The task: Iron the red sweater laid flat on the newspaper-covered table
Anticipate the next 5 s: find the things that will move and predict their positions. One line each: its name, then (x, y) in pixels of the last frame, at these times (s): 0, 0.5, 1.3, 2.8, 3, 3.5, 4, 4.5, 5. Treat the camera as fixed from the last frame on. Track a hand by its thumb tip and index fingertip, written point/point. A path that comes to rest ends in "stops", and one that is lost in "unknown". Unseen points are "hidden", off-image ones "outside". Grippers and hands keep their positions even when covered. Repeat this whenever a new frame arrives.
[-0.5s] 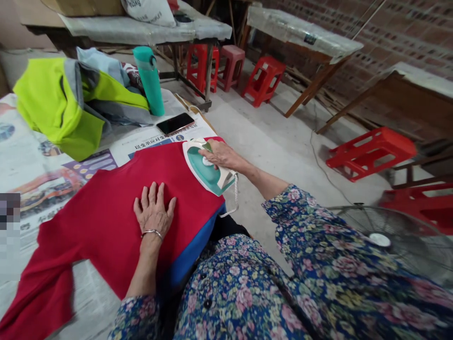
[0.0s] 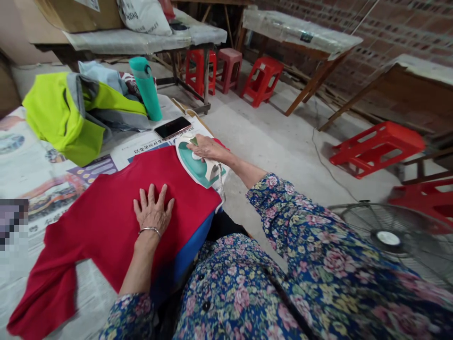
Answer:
white and teal steam iron: (198, 160) (200, 183) (203, 162) (220, 155) (220, 157) (209, 181) (195, 172) (201, 182) (192, 173)
left hand: (169, 199)/(164, 186) (170, 187)/(163, 175) unknown
right hand: (185, 146)/(191, 149) (190, 176)/(194, 170) (191, 150)/(195, 152) (212, 143)/(217, 147) (211, 145)/(215, 147) (199, 175)/(202, 169) (185, 165)/(189, 162) (191, 177)/(196, 173) (179, 166)/(185, 165)

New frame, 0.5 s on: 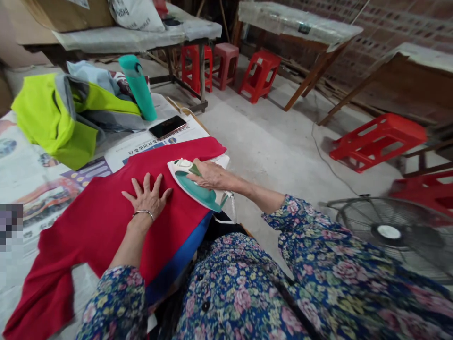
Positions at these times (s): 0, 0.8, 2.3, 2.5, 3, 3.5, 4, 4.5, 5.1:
white and teal steam iron: (197, 183) (199, 161) (216, 154) (216, 156) (205, 181) (191, 172) (198, 182) (188, 173) (199, 182)
right hand: (186, 176)/(190, 170) (186, 150)/(191, 152) (208, 142)/(212, 146) (207, 144)/(210, 146) (194, 175)/(198, 169) (180, 165)/(185, 162) (187, 177)/(192, 173) (175, 167)/(180, 165) (188, 175)/(194, 172)

